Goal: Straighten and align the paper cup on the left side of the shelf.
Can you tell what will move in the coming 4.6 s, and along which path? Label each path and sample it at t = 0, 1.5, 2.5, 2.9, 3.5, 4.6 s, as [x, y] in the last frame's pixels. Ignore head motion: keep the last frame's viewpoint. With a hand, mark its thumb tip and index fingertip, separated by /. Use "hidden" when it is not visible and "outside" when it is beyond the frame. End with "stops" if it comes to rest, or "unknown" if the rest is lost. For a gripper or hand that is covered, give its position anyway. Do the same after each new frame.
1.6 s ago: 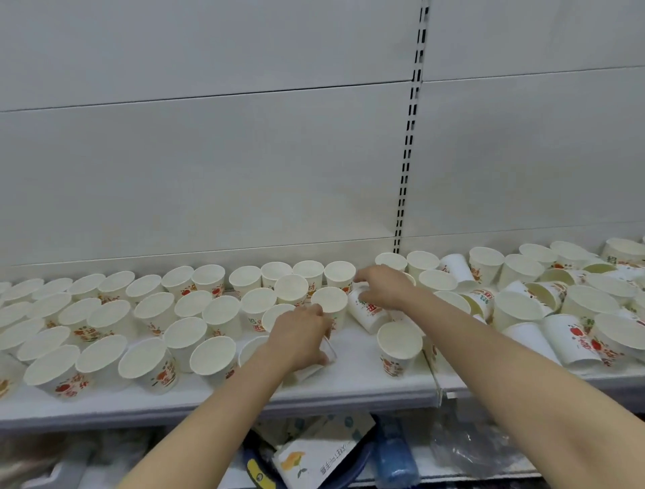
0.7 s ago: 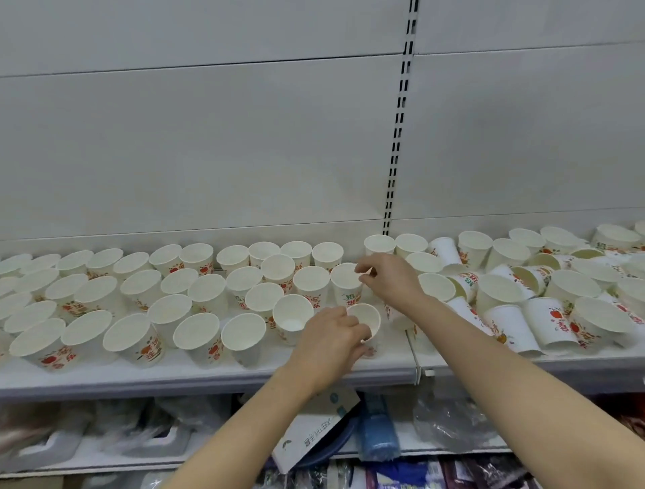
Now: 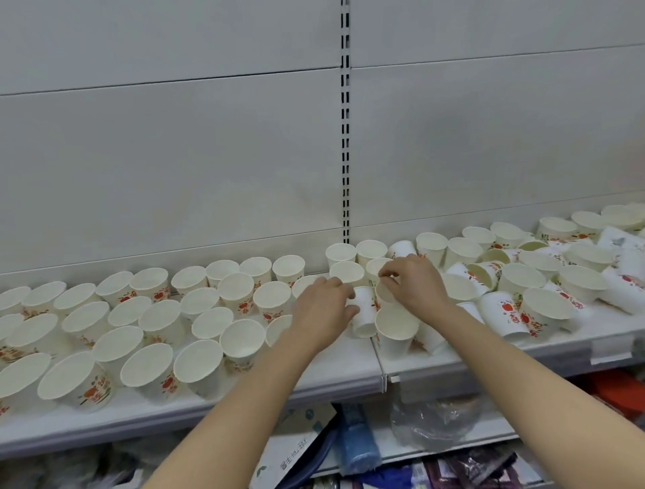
white paper cup with red print: [364, 311] [320, 320] [283, 329] stops
white paper cup with red print: [397, 331] [357, 330] hidden hidden [321, 342] [321, 342]
white paper cup with red print: [431, 338] [431, 338] [397, 323] [393, 326] [371, 326] [371, 326]
left hand: [358, 301]/[354, 290] [338, 318]/[326, 318] [399, 298]/[392, 282] [412, 306]/[407, 307] [388, 252]/[389, 253] [401, 254]/[400, 246]
right hand: [386, 276]/[382, 278] [365, 343]/[365, 342] [416, 352]/[421, 312] [426, 311]/[424, 295] [437, 288]/[439, 295] [442, 260]/[440, 263]

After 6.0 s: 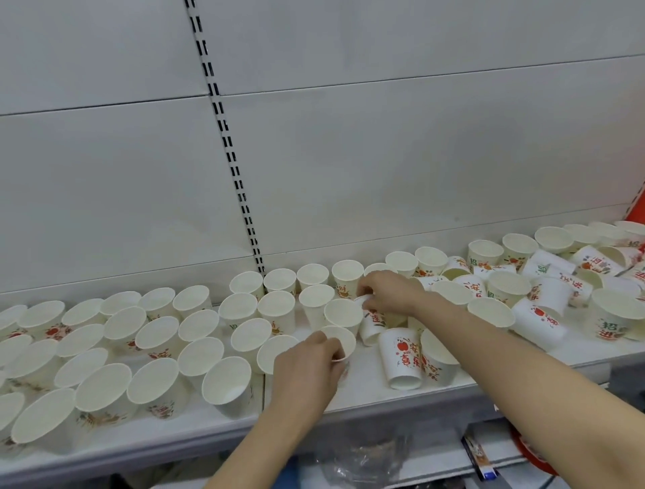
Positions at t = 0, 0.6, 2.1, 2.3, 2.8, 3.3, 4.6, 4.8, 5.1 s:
white paper cup with red print: [336, 346] [326, 359] stops
white paper cup with red print: [440, 358] [440, 358] [440, 358] [440, 358] [446, 343] hidden hidden hidden [397, 337]
left hand: [344, 352]/[337, 350] [365, 380]/[360, 361] [401, 295]/[393, 295] [389, 286]/[385, 285] [488, 331]/[461, 317] [488, 337]/[470, 323] [420, 274]/[414, 278] [446, 263]/[437, 264] [489, 278]/[483, 265]
right hand: [366, 301]/[359, 297] [370, 304]/[368, 307] [474, 360]/[475, 340] [467, 361]/[470, 334] [471, 363]/[488, 321] [461, 363]/[475, 325] [483, 264]/[470, 265] [483, 254]/[477, 257] [482, 257]/[481, 256]

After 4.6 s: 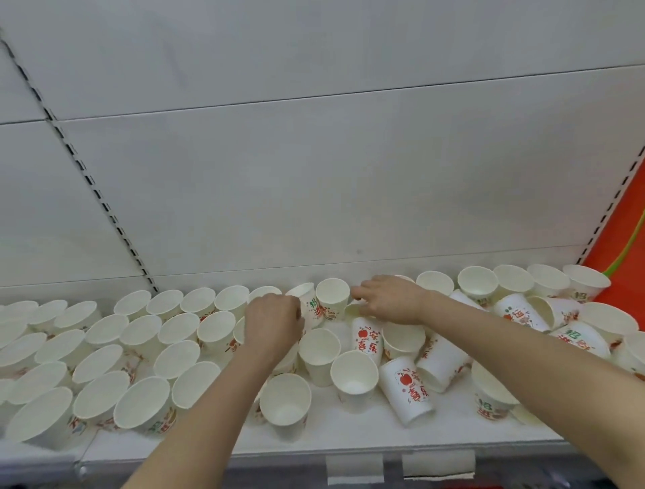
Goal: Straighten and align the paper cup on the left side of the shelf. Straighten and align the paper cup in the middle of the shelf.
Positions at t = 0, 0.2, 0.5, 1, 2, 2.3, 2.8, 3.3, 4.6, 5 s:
white paper cup with red print: [406, 390] [406, 390] [406, 390] [406, 390] [407, 388] [420, 399] [394, 379] [395, 387] stops
white paper cup with red print: [443, 361] [443, 361] [443, 361] [443, 361] [443, 361] [443, 361] [443, 361] [448, 363] [457, 386] [457, 386]
white paper cup with red and green print: [542, 399] [542, 399] [542, 399] [542, 399] [542, 399] [542, 399] [542, 399] [542, 399] [584, 390] [600, 388]
left hand: [295, 313]/[290, 316] [318, 304]/[313, 304] [367, 326]/[370, 309] [345, 322]/[346, 319] [401, 317]/[407, 310] [389, 314]/[392, 307] [411, 409]/[393, 390] [452, 371]/[458, 331] [456, 314]/[443, 311] [457, 320]/[433, 304]
right hand: [370, 307]/[366, 305] [372, 295]/[371, 298] [376, 298]/[374, 297] [385, 297]/[380, 297] [405, 405]/[424, 366] [416, 425]/[438, 377] [402, 414]/[411, 378] [563, 427]/[554, 375] [542, 381]/[559, 344] [613, 402]/[603, 362]

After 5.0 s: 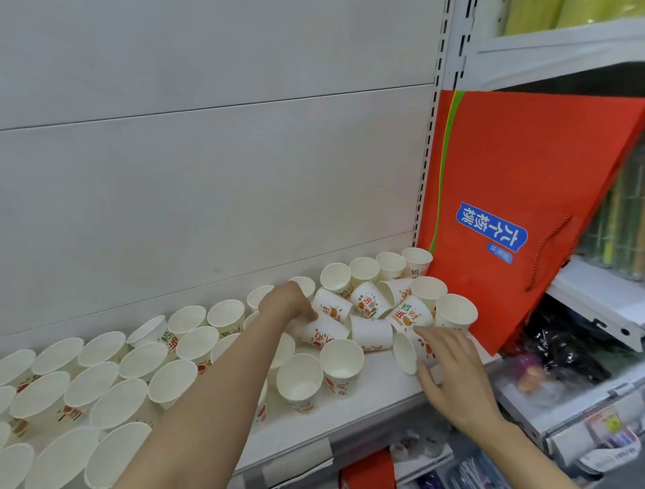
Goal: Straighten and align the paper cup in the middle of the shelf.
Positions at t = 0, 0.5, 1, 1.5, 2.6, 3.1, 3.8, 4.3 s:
white paper cup with red and green print: [413, 350] [409, 356] [404, 361] [377, 360] stops
white paper cup with red and green print: [431, 344] [431, 344] [431, 344] [431, 344] [408, 356] [411, 343] stops
white paper cup with red and green print: [322, 330] [322, 287] [302, 339] stops
white paper cup with red and green print: [332, 305] [332, 305] [332, 305] [332, 305] [326, 311] [321, 309] [315, 306] [315, 306]
white paper cup with red and green print: [371, 334] [371, 334] [371, 334] [371, 334] [371, 334] [358, 323] [349, 317] [349, 317]
white paper cup with red print: hidden hidden [261, 300] [261, 300] [261, 300] [261, 300] [290, 302] [292, 295]
left hand: [317, 317]/[297, 307] [313, 282]/[306, 289] [302, 322]/[294, 327] [323, 288]/[313, 283] [342, 296]/[330, 290] [351, 305]/[350, 286] [287, 297]/[296, 282] [293, 301]/[296, 289]
right hand: [421, 359]/[415, 328] [313, 311]/[324, 271] [383, 380]/[403, 328] [356, 377]/[389, 330] [415, 383]/[398, 327] [402, 359]/[415, 314] [404, 357]/[423, 314] [407, 356]/[410, 327]

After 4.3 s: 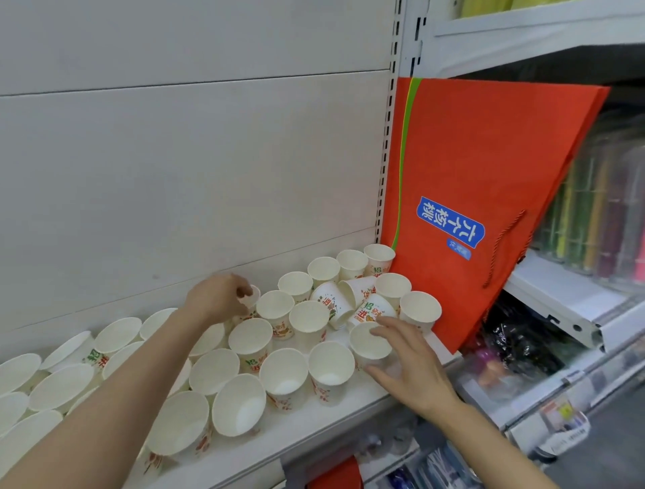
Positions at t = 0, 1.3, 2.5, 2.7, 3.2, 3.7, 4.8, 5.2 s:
white paper cup with red and green print: [332, 370] [332, 370] [332, 370] [332, 370] [332, 370] hidden [313, 394] [306, 386]
white paper cup with red and green print: [372, 312] [352, 320] [359, 313] [359, 313] [357, 310] [355, 315] stops
white paper cup with red and green print: [419, 312] [419, 312] [419, 316] [416, 318] [401, 318] [410, 323] [387, 341] [387, 341]
left hand: [247, 306]/[251, 293] [331, 291]/[319, 286] [356, 275]/[350, 273] [353, 277]/[360, 275] [367, 302]/[358, 287] [368, 406]/[359, 358] [346, 364]/[340, 328] [345, 274]/[344, 261]
right hand: [365, 363]/[370, 331] [359, 307]/[359, 291] [410, 303]/[410, 289] [406, 306]/[406, 292] [392, 309]/[392, 292] [394, 331]/[402, 293] [402, 324]/[401, 300] [406, 269]/[395, 258]

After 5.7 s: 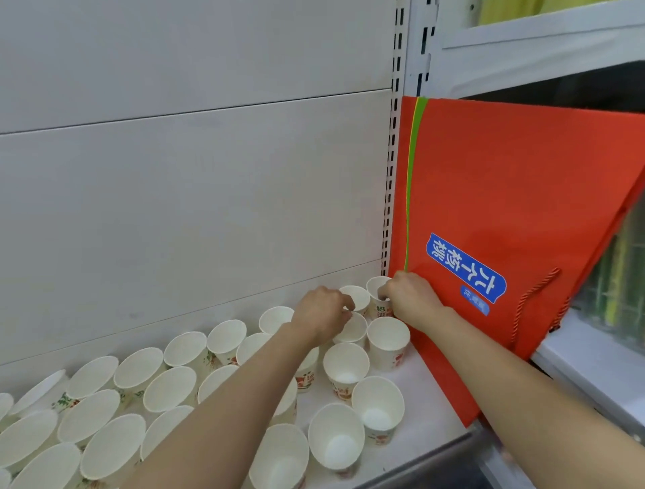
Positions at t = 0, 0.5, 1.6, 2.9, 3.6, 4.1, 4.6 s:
white paper cup with red print: [351, 329] [347, 329] [371, 327] [357, 329] [356, 330] [356, 330] [358, 347]
white paper cup with red print: [388, 341] [388, 341] [398, 329] [411, 322] [411, 322] [411, 322] hidden
left hand: [349, 306]/[353, 301] [325, 328]/[348, 325] [374, 339]/[371, 334] [310, 306]/[312, 299] [291, 324]/[291, 319] [310, 357]/[307, 354] [313, 351]/[316, 350]
right hand: [398, 294]/[384, 296] [413, 324]/[391, 321] [422, 333]/[408, 331] [363, 324]/[356, 330] [346, 316]/[335, 317] [327, 376]/[347, 373] [365, 351]/[376, 356]

